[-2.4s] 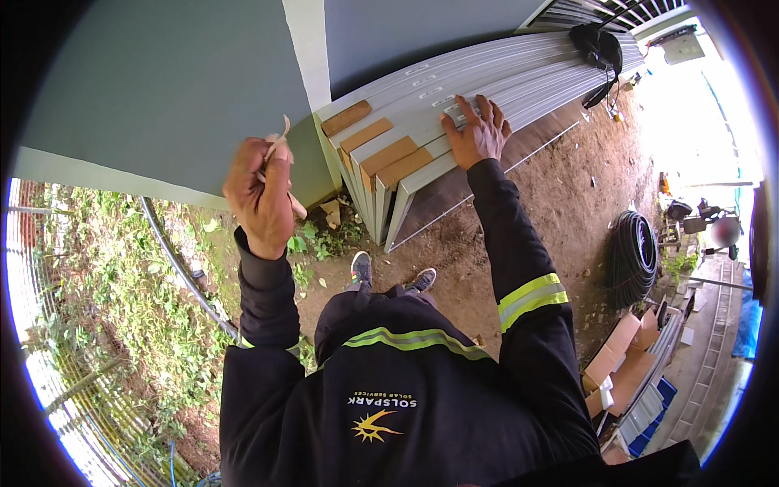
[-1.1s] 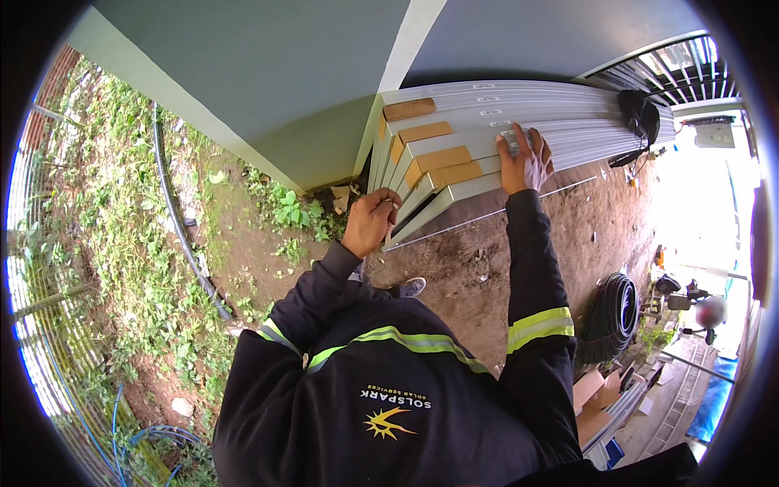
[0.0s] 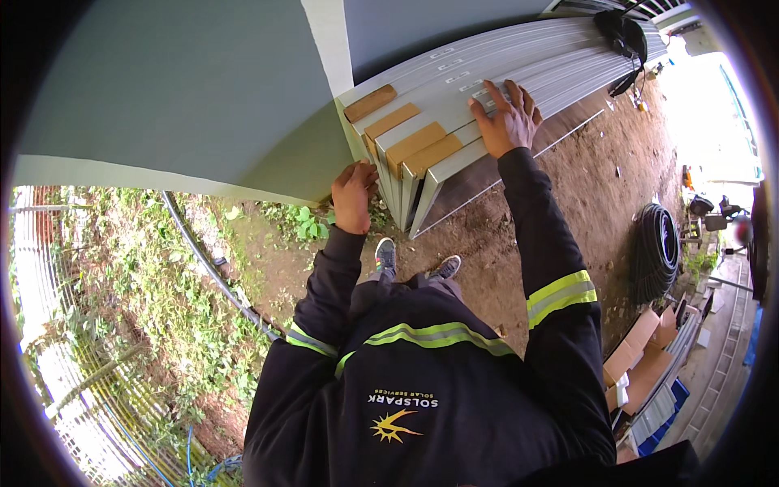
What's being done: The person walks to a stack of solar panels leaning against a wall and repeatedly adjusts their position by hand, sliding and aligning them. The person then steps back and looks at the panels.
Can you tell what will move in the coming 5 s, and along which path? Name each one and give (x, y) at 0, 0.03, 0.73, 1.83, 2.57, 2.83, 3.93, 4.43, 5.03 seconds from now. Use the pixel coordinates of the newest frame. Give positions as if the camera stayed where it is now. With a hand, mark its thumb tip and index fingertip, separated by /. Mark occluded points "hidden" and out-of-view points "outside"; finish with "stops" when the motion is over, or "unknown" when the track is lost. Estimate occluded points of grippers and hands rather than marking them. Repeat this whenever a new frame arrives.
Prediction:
left hand: (362, 164)/(367, 162) (365, 161)/(370, 158) (378, 150)/(374, 150) (383, 166)/(382, 163) (387, 168)/(381, 162) (383, 171)/(379, 163) (334, 168)/(339, 157) (393, 150)/(400, 164) (389, 149)/(394, 162)

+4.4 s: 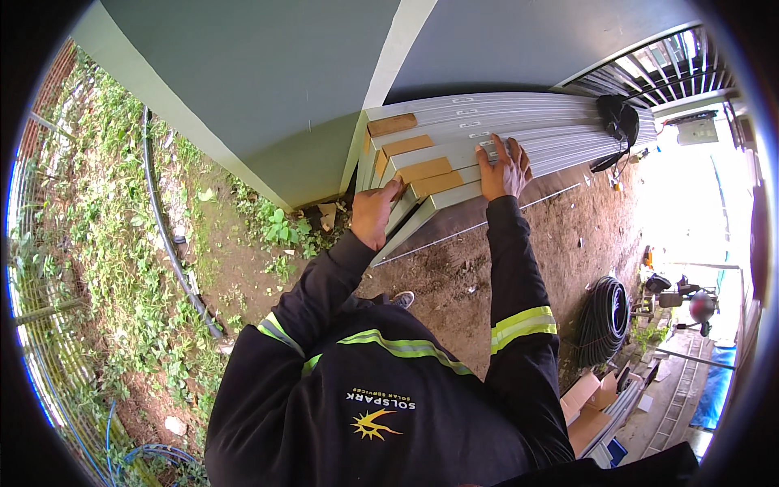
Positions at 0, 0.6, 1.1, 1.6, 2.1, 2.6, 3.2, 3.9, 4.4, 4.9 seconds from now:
left hand: (398, 176)/(398, 191) (393, 174)/(392, 188) (395, 171)/(389, 190) (392, 181)/(401, 167) (389, 176)/(403, 170) (395, 174)/(401, 169) (393, 192)/(395, 175) (388, 196)/(398, 175) (385, 194)/(397, 175) (388, 181)/(396, 173)

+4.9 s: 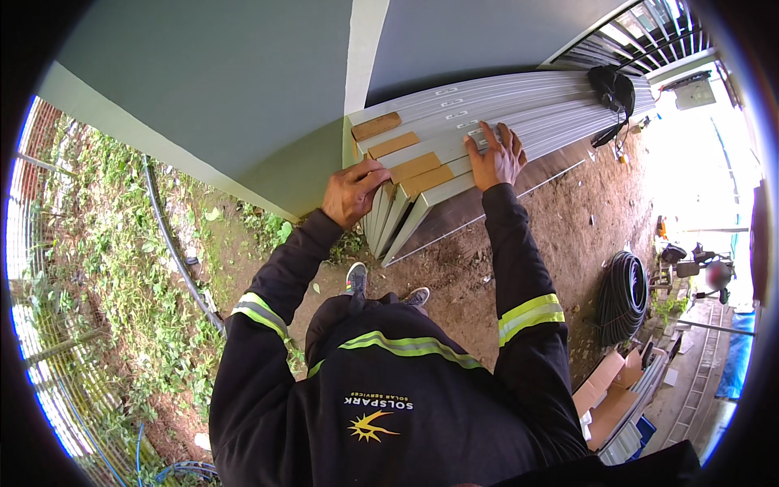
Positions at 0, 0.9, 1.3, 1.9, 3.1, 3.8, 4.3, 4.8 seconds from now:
left hand: (380, 183)/(386, 174) (375, 188)/(383, 181) (385, 194)/(386, 185) (369, 203)/(385, 194) (391, 214)/(378, 189) (391, 196)/(380, 193) (386, 200)/(380, 196) (374, 194)/(378, 192)

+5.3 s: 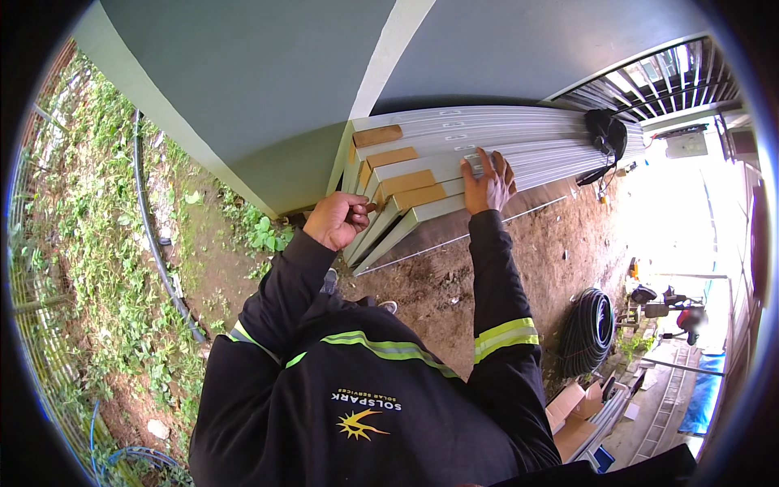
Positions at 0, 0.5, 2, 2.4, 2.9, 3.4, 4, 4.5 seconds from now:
left hand: (363, 200)/(358, 198) (360, 192)/(362, 189) (375, 195)/(363, 204) (368, 201)/(376, 206) (374, 204)/(368, 208) (372, 205)/(363, 209) (368, 203)/(371, 206) (375, 207)/(374, 207)

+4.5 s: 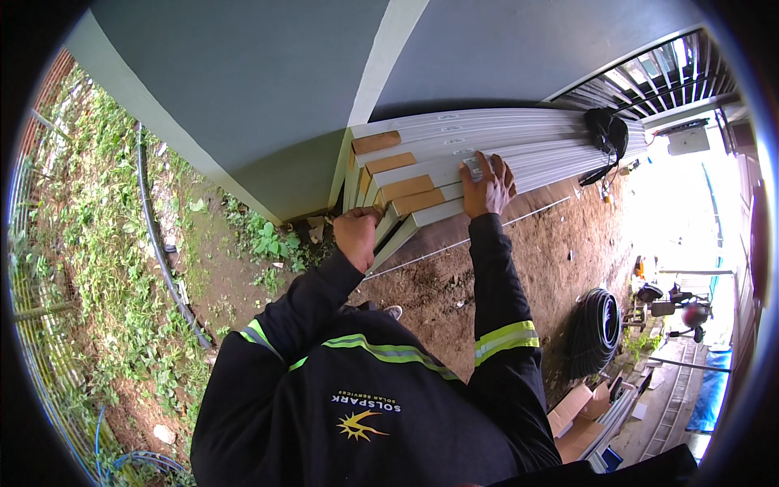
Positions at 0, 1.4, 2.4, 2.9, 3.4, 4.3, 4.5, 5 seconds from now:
brown cardboard corner piece: (379, 201) (377, 201) (376, 209) (376, 201) (375, 203) (346, 194) (346, 186) (373, 203)
left hand: (376, 213)/(375, 213) (376, 206)/(370, 207) (374, 211)/(376, 210) (383, 209)/(381, 207) (379, 211)/(377, 209) (353, 203)/(358, 199) (342, 187)/(347, 191) (373, 202)/(368, 204)
right hand: (462, 167)/(480, 153) (462, 168)/(479, 153) (461, 171)/(480, 157) (462, 167)/(480, 153) (461, 168)/(479, 154) (443, 167)/(461, 153) (443, 165)/(462, 150) (459, 166)/(478, 152)

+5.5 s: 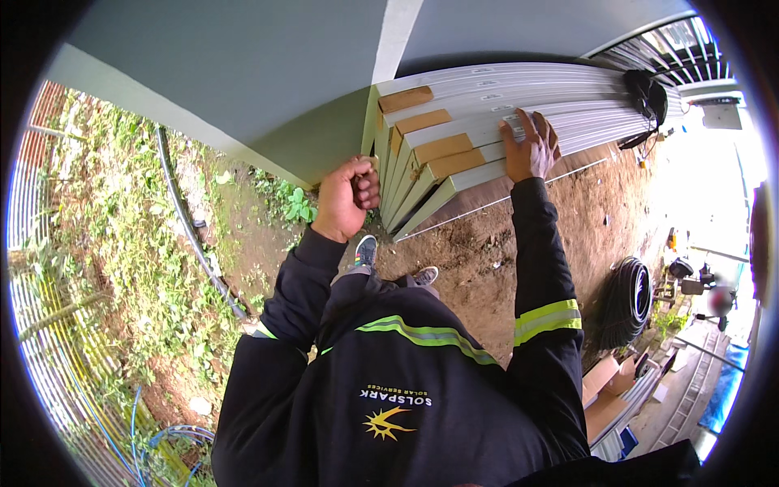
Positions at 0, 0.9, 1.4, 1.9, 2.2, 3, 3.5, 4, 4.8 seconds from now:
brown cardboard corner piece: (370, 159) (398, 172) (396, 161) hidden hidden hidden hidden hidden hidden
left hand: (366, 161)/(364, 168) (403, 185)/(409, 180) (418, 161)/(410, 165) (414, 163)/(405, 169) (407, 173)/(400, 176) (416, 178)/(410, 177) (413, 180)/(406, 185) (398, 211)/(396, 219) (422, 176)/(415, 171)

